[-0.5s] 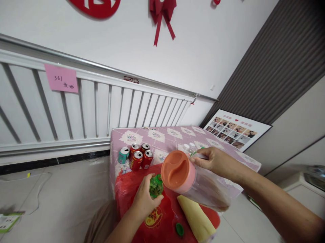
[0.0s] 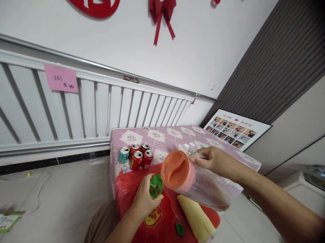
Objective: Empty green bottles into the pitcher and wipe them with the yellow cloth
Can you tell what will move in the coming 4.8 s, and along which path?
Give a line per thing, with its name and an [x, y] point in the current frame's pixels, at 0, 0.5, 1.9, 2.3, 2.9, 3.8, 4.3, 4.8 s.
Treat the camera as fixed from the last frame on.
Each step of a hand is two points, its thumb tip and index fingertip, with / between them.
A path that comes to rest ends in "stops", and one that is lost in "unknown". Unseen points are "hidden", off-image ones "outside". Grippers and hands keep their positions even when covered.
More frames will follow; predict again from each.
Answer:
clear pitcher with orange lid: [196, 183] [196, 183] [196, 182] [187, 172] [179, 163] [170, 164] stops
green plastic bottle: [155, 187] [155, 187] [155, 187] [154, 188] [152, 190] [151, 192] [153, 190] [154, 189]
green bottle cap: [179, 229] [179, 229] [179, 229] [179, 229] hidden hidden hidden [179, 199]

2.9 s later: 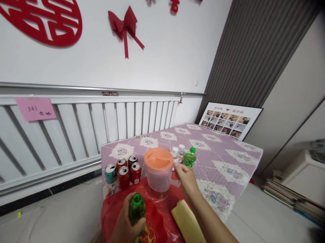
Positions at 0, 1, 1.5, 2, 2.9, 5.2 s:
green bottle cap: hidden hidden hidden [170, 214] [145, 198] [141, 202]
right hand: [174, 163]/[176, 172] [173, 228]/[170, 212] unknown

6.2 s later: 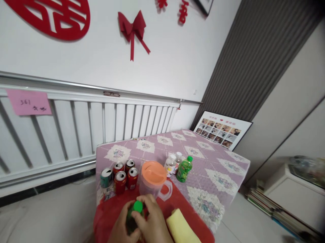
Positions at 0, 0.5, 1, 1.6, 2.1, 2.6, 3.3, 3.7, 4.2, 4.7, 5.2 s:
right hand: [138, 214]/[135, 201] [139, 212]/[137, 197] [141, 208]/[139, 197] [140, 211]/[134, 197] [140, 212]/[133, 201] [139, 207]/[135, 198] [132, 208]/[128, 218] [134, 208]/[130, 214] [138, 211]/[138, 208] [136, 217]/[135, 193] [138, 215]/[140, 196]

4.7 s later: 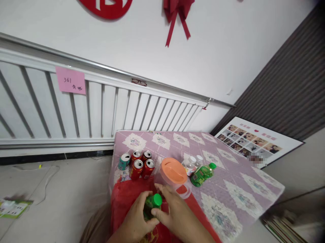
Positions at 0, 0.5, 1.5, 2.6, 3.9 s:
green bottle cap: [157, 200] [156, 200] [157, 200] [149, 198] [153, 199]
yellow cloth: [191, 237] [191, 237] [191, 237] [187, 231] [164, 200]
right hand: [156, 210]/[155, 186] [157, 208]/[159, 190] [156, 210]/[154, 195] [189, 233]/[188, 223] [174, 206]/[173, 186]

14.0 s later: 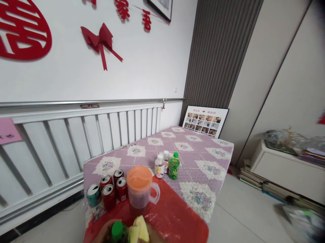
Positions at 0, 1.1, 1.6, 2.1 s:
yellow cloth: hidden hidden [136, 222] [139, 237]

